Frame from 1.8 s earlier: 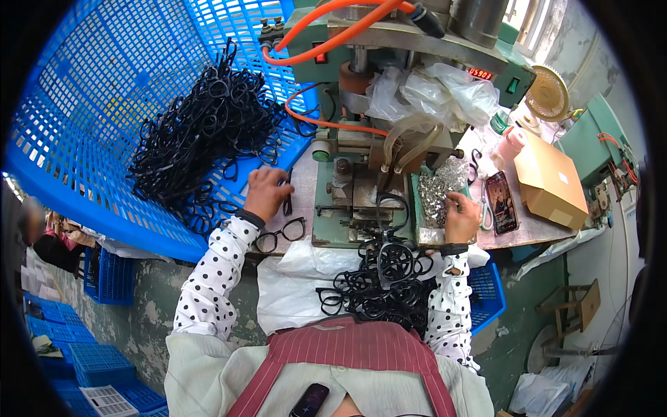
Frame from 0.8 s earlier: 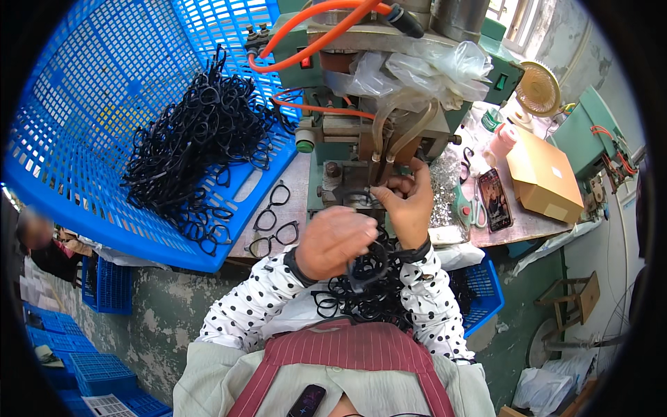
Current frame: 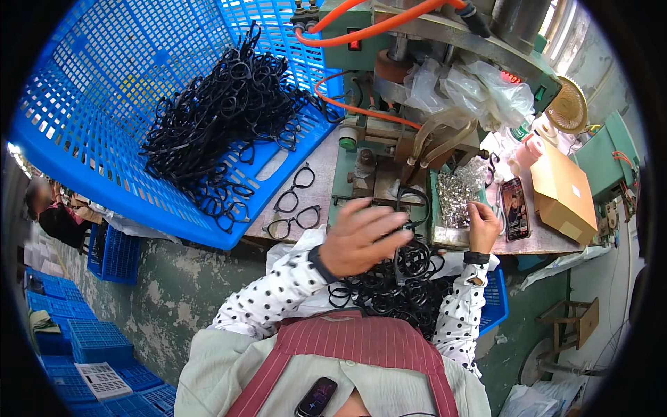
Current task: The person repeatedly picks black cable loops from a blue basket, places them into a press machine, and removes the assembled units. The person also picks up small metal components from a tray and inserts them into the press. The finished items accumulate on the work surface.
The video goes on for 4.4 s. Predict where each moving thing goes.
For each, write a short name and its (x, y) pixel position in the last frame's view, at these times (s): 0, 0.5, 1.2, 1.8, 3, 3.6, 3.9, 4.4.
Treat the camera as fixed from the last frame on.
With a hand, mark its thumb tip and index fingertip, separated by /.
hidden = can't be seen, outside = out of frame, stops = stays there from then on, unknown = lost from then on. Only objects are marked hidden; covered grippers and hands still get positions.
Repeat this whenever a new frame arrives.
black eyeglass frame: (294, 222) (291, 218) (315, 170) (411, 203) (408, 208) (408, 208) hidden hidden
black eyeglass frame: (295, 189) (295, 189) (295, 189) (295, 189) (300, 185) (314, 193) (326, 171) (362, 133)
left hand: (387, 248)/(401, 231) (268, 236)/(268, 228) (315, 171)/(315, 167) (402, 244)/(423, 234) (288, 203)/(288, 197) (309, 172)/(312, 179) (322, 171)/(323, 165) (356, 136)/(357, 128)
right hand: (470, 205)/(471, 203) (470, 206)/(471, 203) (415, 196)/(429, 176) (448, 183)/(467, 166) (461, 202)/(464, 199) (436, 198)/(439, 188) (431, 190)/(434, 182) (406, 184)/(426, 168)

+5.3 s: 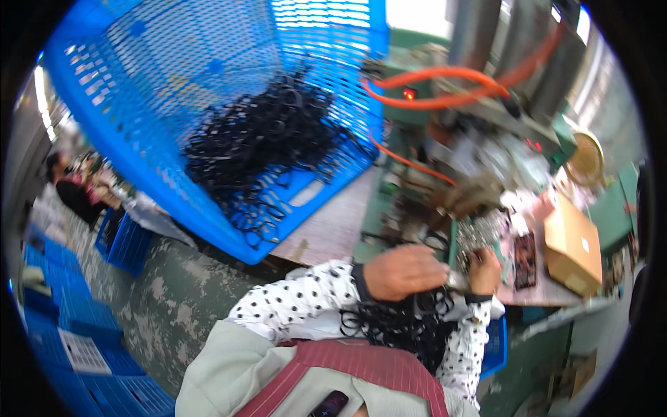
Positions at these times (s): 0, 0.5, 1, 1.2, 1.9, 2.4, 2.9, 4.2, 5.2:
black eyeglass frame: hidden hidden hidden hidden (324, 249) (322, 250) (310, 212) (392, 186) (428, 245)
large heap of black eyeglass frames: (263, 144) (263, 133) (264, 135) (270, 149) (284, 146) (288, 151) stops
left hand: (419, 284)/(443, 277) (266, 109)/(251, 112) (297, 137)/(291, 122) (321, 160)/(319, 143) (339, 183)/(345, 166) (317, 236)/(315, 226) (317, 225)/(316, 208) (389, 193)/(387, 187) (415, 278)/(436, 271)
right hand: (473, 254)/(477, 254) (483, 256)/(485, 255) (481, 252)/(484, 252) (481, 251)/(485, 251) (478, 248)/(481, 249) (481, 246)/(484, 245) (477, 250)/(481, 247) (426, 226)/(449, 212) (468, 248)/(477, 241)

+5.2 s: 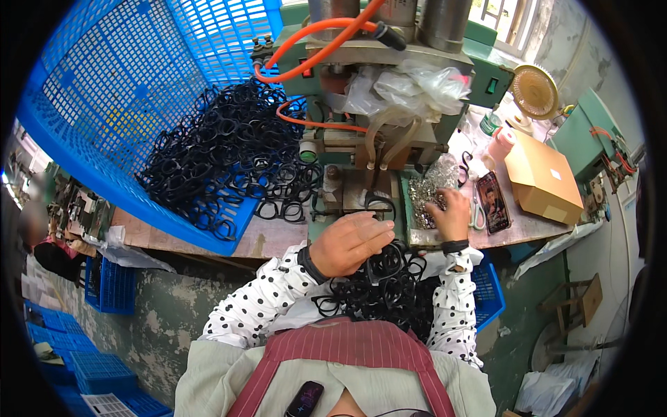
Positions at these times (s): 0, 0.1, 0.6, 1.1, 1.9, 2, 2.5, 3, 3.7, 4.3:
black eyeglass frame: (279, 210) (279, 210) (279, 210) (279, 210) (251, 188) (259, 187) (314, 155) (308, 157) (255, 254) (249, 245)
small pile of black eyeglass frames: (377, 294) (377, 294) (384, 296) (458, 292) (458, 292) (458, 292) (458, 292) (458, 292) (458, 292) (442, 297)
small blue plastic basket: (487, 292) (487, 292) (487, 292) (487, 292) (487, 292) (487, 292) (487, 292) (487, 292) (465, 299) (453, 303)
left hand: (372, 247)/(390, 234) (373, 245)/(390, 233) (342, 297)/(330, 292) (328, 247)/(329, 252) (243, 180)/(248, 179) (250, 179)/(253, 174) (304, 152)/(313, 158) (299, 153)/(307, 159) (237, 233)/(245, 233) (230, 225)/(238, 230)
right hand: (430, 204)/(438, 196) (429, 206)/(434, 201) (441, 196)/(442, 194) (445, 198)/(445, 197) (377, 195)/(389, 176) (370, 193)/(388, 170) (369, 192)/(391, 169) (368, 193)/(383, 172) (487, 289)/(494, 284) (413, 293)/(421, 283)

